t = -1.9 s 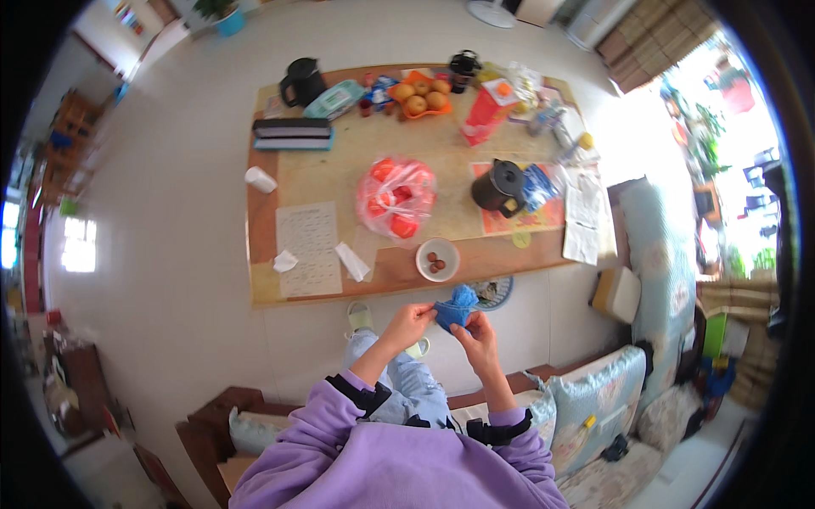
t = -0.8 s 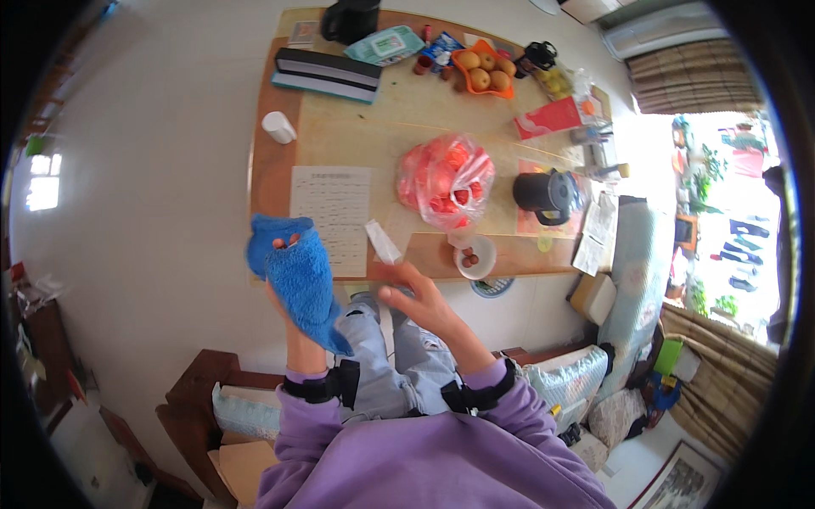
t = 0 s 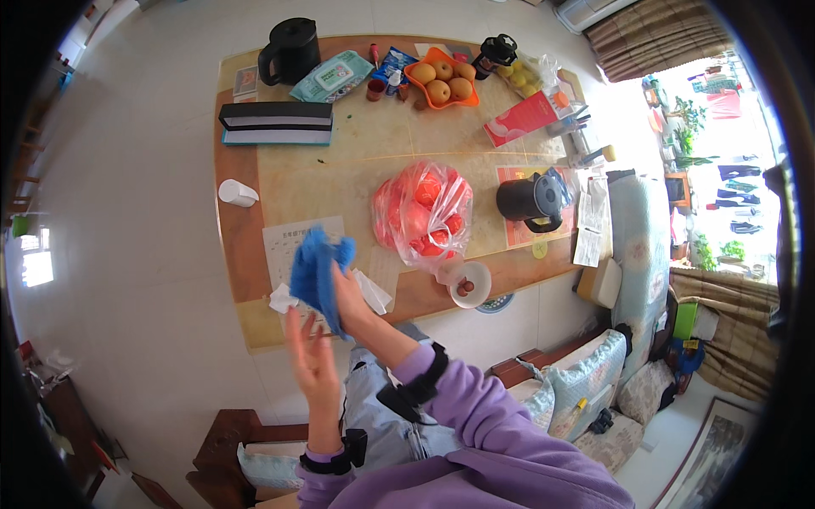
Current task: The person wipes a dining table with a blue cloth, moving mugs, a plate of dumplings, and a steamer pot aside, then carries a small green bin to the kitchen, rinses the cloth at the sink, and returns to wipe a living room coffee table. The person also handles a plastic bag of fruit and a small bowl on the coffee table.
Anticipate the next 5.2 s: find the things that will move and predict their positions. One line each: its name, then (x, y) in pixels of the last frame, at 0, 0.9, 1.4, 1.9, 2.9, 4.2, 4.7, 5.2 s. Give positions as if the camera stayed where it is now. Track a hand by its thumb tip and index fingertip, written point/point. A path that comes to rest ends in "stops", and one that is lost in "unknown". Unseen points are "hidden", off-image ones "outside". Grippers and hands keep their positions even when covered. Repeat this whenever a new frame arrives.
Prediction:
blue cloth: (320, 274) (313, 237) stops
red-wrapped fruit: hidden hidden hidden hidden (489, 183) (374, 245) (397, 239) (407, 234)
left hand: (328, 338)/(300, 311) (406, 241)/(402, 246) (386, 210)/(367, 207) (372, 203)/(370, 209) (425, 234)/(399, 202) (364, 228)/(373, 222) (421, 235)/(385, 213) (399, 260)/(384, 256)
right hand: (324, 260)/(313, 267) (492, 205)/(487, 205) (456, 183)/(458, 182) (443, 172)/(444, 172) (509, 163)/(484, 160) (443, 240)/(447, 196) (471, 215)/(476, 210) (492, 215)/(489, 209)

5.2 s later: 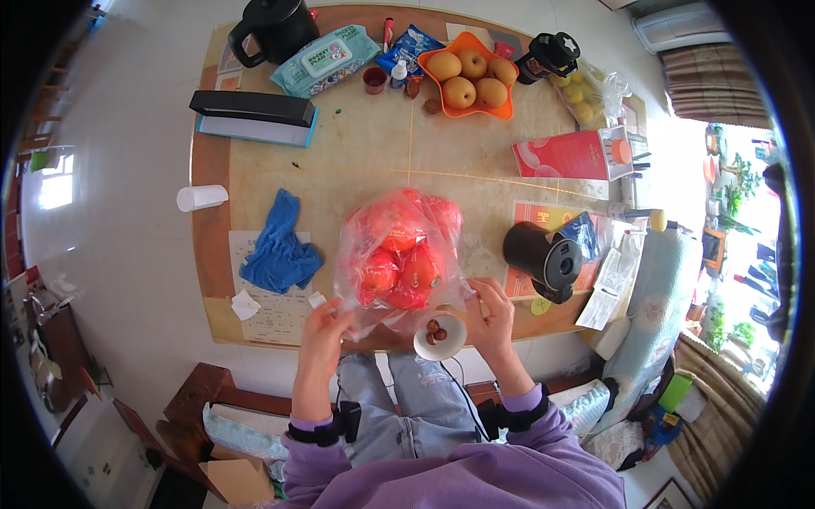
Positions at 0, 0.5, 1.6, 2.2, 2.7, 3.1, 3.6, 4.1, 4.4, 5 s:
clear plastic bag of red-wrapped fruit: (400, 252) (394, 244) (373, 159) stops
red-wrapped fruit: (377, 272) (355, 254) (342, 159) (342, 159) hidden hidden hidden hidden hidden hidden
small white bowl with brown fruit: (439, 335) (439, 335) (438, 335) (483, 197) (481, 179) stops
crumpled white tissue: (244, 305) (244, 305) (244, 305) (244, 305) (244, 305) (247, 303) (276, 311) (361, 357) (480, 374) hidden
long folded white tissue: (317, 300) (317, 300) (317, 300) (317, 300) (317, 300) (317, 317) (308, 321) (367, 360) (496, 369) hidden
left hand: (349, 313)/(340, 298) (323, 273)/(336, 268) (285, 186)/(295, 173) (255, 300)/(260, 288) (264, 342)/(259, 333) (251, 309)/(234, 306) (279, 307)/(274, 301) (355, 355)/(368, 350) (434, 372)/(433, 365) (411, 376)/(410, 372)
right hand: (472, 294)/(470, 284) (477, 249)/(472, 243) (459, 335)/(458, 311) (494, 221)/(497, 202) (460, 235)/(470, 221) (339, 320)/(348, 306) (329, 318)/(335, 311) (380, 367)/(378, 355) (484, 370)/(483, 366) (478, 342)/(482, 340)

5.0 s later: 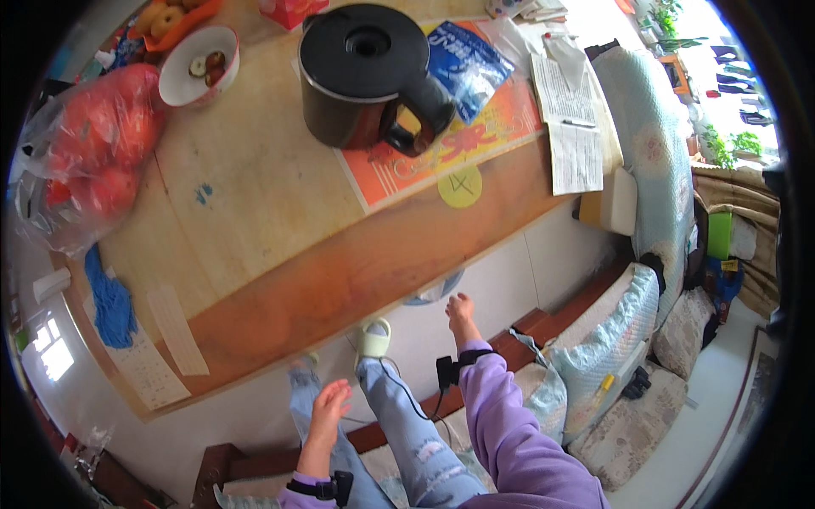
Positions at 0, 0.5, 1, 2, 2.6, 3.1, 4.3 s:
blue cloth: (111, 303) (111, 303) (111, 303) (115, 300) (202, 304) (107, 261) (84, 293)
white cylindrical container: (51, 284) (51, 284) (51, 284) (51, 284) (51, 284) (49, 277) (137, 456)
blue-gray waste basket: (434, 289) (401, 316) (322, 365) stops
left hand: (344, 389)/(346, 383) (331, 399)/(336, 393) (273, 423)/(280, 415) (223, 448)/(227, 441) (135, 431)/(136, 419) (50, 283)/(38, 268) (129, 469)/(128, 467)
right hand: (449, 296)/(456, 290) (384, 331)/(388, 324) (265, 423)/(262, 419) (122, 315)/(107, 296) (195, 322)/(189, 292) (113, 288)/(100, 265) (96, 310)/(85, 309)

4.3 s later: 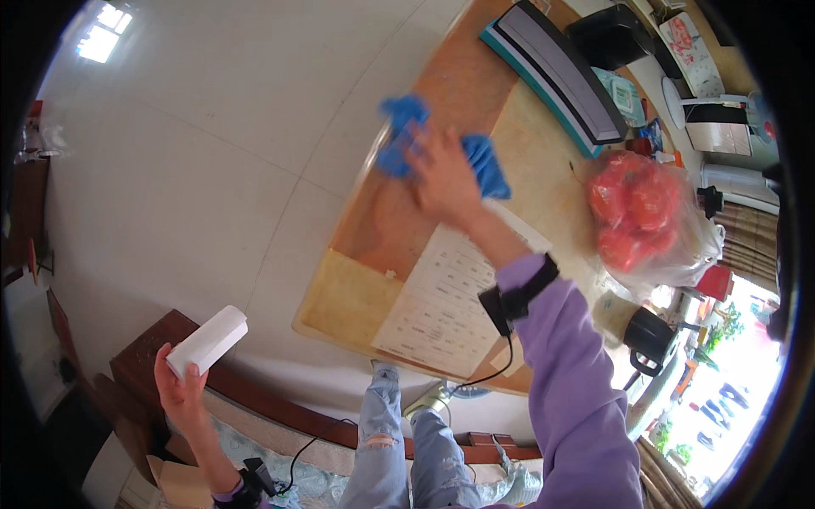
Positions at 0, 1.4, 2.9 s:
blue cloth: (439, 150) (454, 320) (608, 293)
white cylindrical container: (208, 342) (268, 359) (457, 379)
left hand: (189, 365)/(168, 345) (253, 388)/(228, 363) (482, 404)/(452, 369)
right hand: (419, 177)/(403, 149) (458, 349)/(433, 336) (597, 283)/(614, 272)

